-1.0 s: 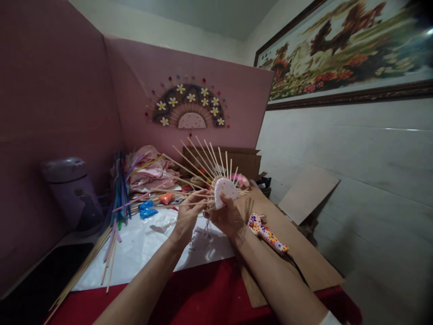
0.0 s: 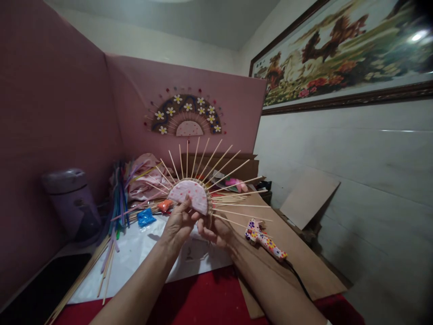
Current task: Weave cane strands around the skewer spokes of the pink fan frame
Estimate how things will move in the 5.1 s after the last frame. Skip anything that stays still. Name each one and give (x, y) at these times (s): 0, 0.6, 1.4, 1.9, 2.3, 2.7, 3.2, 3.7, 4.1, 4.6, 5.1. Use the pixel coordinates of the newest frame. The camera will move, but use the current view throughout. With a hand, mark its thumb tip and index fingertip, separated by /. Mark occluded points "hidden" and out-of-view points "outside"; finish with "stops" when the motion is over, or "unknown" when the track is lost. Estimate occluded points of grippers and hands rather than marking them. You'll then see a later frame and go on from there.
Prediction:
pink fan frame with skewer spokes: (193, 185) (189, 174) (187, 175) (178, 183) (181, 186) (171, 179) (164, 175) (159, 175) stops
gold-handled scissors: hidden hidden hidden hidden hidden hidden (194, 208) (194, 208) (194, 208) (191, 211) (222, 200)
thin cane strand: hidden (209, 212) (209, 211) (202, 208) (203, 210) (206, 216) (187, 221) stops
left hand: (193, 196)/(194, 200) (198, 188)/(197, 183) (205, 186)/(204, 184) (194, 196)/(193, 194) (197, 200)/(199, 199) (185, 193)/(184, 190) (175, 189)/(175, 184) (172, 188)/(171, 184) stops
right hand: (203, 211)/(195, 218) (213, 199)/(210, 206) (214, 200)/(212, 202) (206, 205)/(205, 208) (206, 206)/(206, 206) (215, 202)/(210, 203) (207, 222)/(203, 223) (206, 201)/(203, 201) (200, 203)/(196, 203) (204, 211)/(199, 207) (235, 197)/(228, 195)

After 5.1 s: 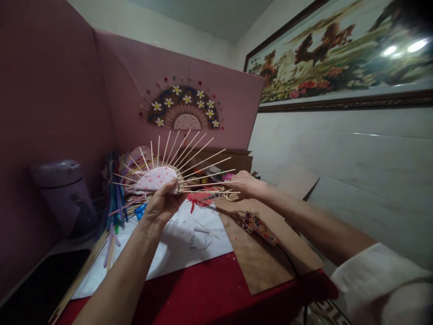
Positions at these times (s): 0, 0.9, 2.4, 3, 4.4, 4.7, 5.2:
pink fan frame with skewer spokes: (164, 172) (171, 170) (179, 171) (179, 172) (180, 174) stops
gold-handled scissors: (222, 193) (230, 240) (221, 238) (218, 240) (213, 245) (212, 241) (211, 240)
left hand: (177, 182)/(175, 178) (180, 182)/(184, 178) (184, 184)/(191, 181) (185, 183)/(190, 182) (186, 185)/(192, 182) (188, 185)/(194, 185) (188, 186)/(195, 186)
right hand: (234, 191)/(227, 189) (237, 249)/(231, 250) (223, 255)/(219, 236) (224, 263)/(214, 244) (231, 259)/(204, 248) (230, 251)/(203, 245) (232, 247)/(204, 245)

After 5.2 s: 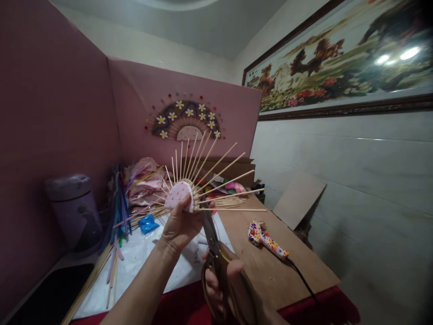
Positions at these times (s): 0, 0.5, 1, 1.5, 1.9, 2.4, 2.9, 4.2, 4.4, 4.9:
pink fan frame with skewer spokes: (187, 184) (187, 185) (188, 186) (177, 186) (173, 186) (177, 185) (179, 184) (192, 187) (197, 190) (201, 202)
gold-handled scissors: (216, 253) (216, 254) (218, 253) (232, 241) (229, 235) (209, 216) (211, 221) stops
left hand: (192, 197)/(199, 196) (193, 197)/(201, 196) (193, 197)/(198, 197) (186, 195)/(190, 191) (185, 194)/(189, 190) (188, 196)/(196, 193) (189, 194)/(196, 192) (198, 198)/(201, 198) (201, 201)/(205, 202) (204, 214)/(205, 217)
right hand: (238, 261)/(209, 259) (226, 251)/(209, 259) (220, 256)/(209, 260) (229, 246)/(232, 238) (235, 243)/(232, 235) (209, 218)/(212, 218) (209, 216)/(206, 216) (206, 220)/(203, 217) (208, 224)/(203, 221) (206, 232)/(205, 234)

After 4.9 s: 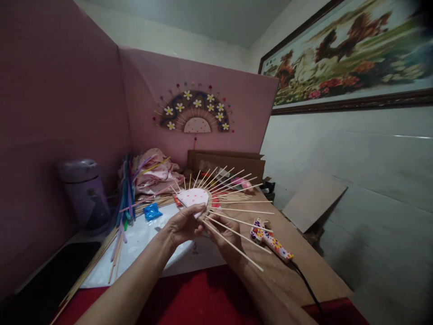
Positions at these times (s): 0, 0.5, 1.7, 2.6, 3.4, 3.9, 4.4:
pink fan frame with skewer spokes: (202, 194) (200, 199) (222, 165) (220, 151) (223, 148) (212, 159) (202, 162)
left hand: (204, 207)/(204, 210) (192, 211)/(188, 215) (205, 177)/(207, 170) (205, 156)/(208, 154) (211, 163)/(213, 156) (197, 154)/(198, 152) (182, 153)/(183, 153)
right hand: (203, 224)/(202, 226) (202, 222)/(204, 231) (205, 175)/(204, 175) (218, 166)/(212, 161) (217, 165)/(208, 159) (280, 201)/(276, 191) (262, 242)/(264, 224)

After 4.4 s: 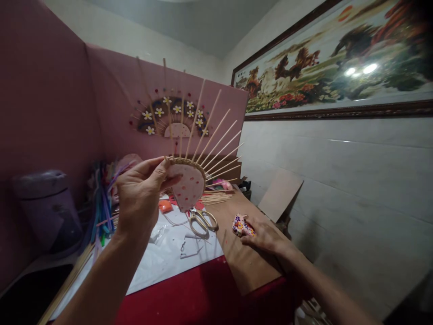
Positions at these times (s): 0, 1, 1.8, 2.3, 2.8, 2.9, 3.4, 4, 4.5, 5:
pink fan frame with skewer spokes: (190, 169) (201, 154) (212, 153) (213, 153) (212, 160) (206, 163) (198, 176) stops
floral hot glue gun: (245, 228) (236, 181) (233, 181) (233, 181) (226, 187) (221, 189) (209, 203) (208, 206) (205, 211) (202, 215)
left hand: (172, 162)/(172, 161) (189, 162)/(189, 158) (195, 165)/(197, 161) (193, 165)/(198, 160) (189, 171)/(192, 166) (184, 176)/(187, 170) (174, 191)/(177, 185) (173, 193)/(175, 186) (173, 193)/(176, 186) (176, 194)/(179, 186)
right hand: (244, 236)/(244, 219) (227, 192)/(224, 201) (224, 193)/(223, 211) (223, 194)/(221, 209) (219, 201)/(216, 211) (214, 202)/(208, 208) (202, 214)/(202, 222) (199, 213)/(200, 223) (199, 218)/(199, 219) (202, 216)/(199, 211)

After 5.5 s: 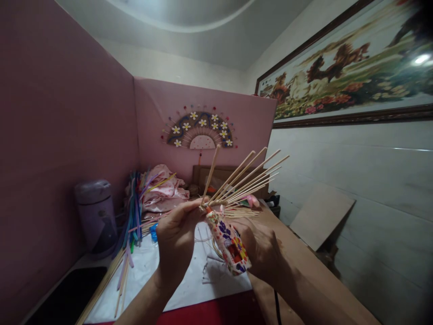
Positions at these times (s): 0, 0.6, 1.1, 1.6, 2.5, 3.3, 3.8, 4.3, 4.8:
floral hot glue gun: (228, 242) (235, 243) (237, 236) (238, 237) (233, 249) (238, 244) (239, 244) (240, 245) (281, 237)
right hand: (235, 237)/(227, 232) (233, 246)/(229, 233) (230, 243)/(227, 240) (229, 247)/(227, 241) (235, 249)/(232, 245) (236, 250)/(231, 247) (238, 253)/(231, 244) (239, 252)/(231, 242) (262, 237)/(264, 227)

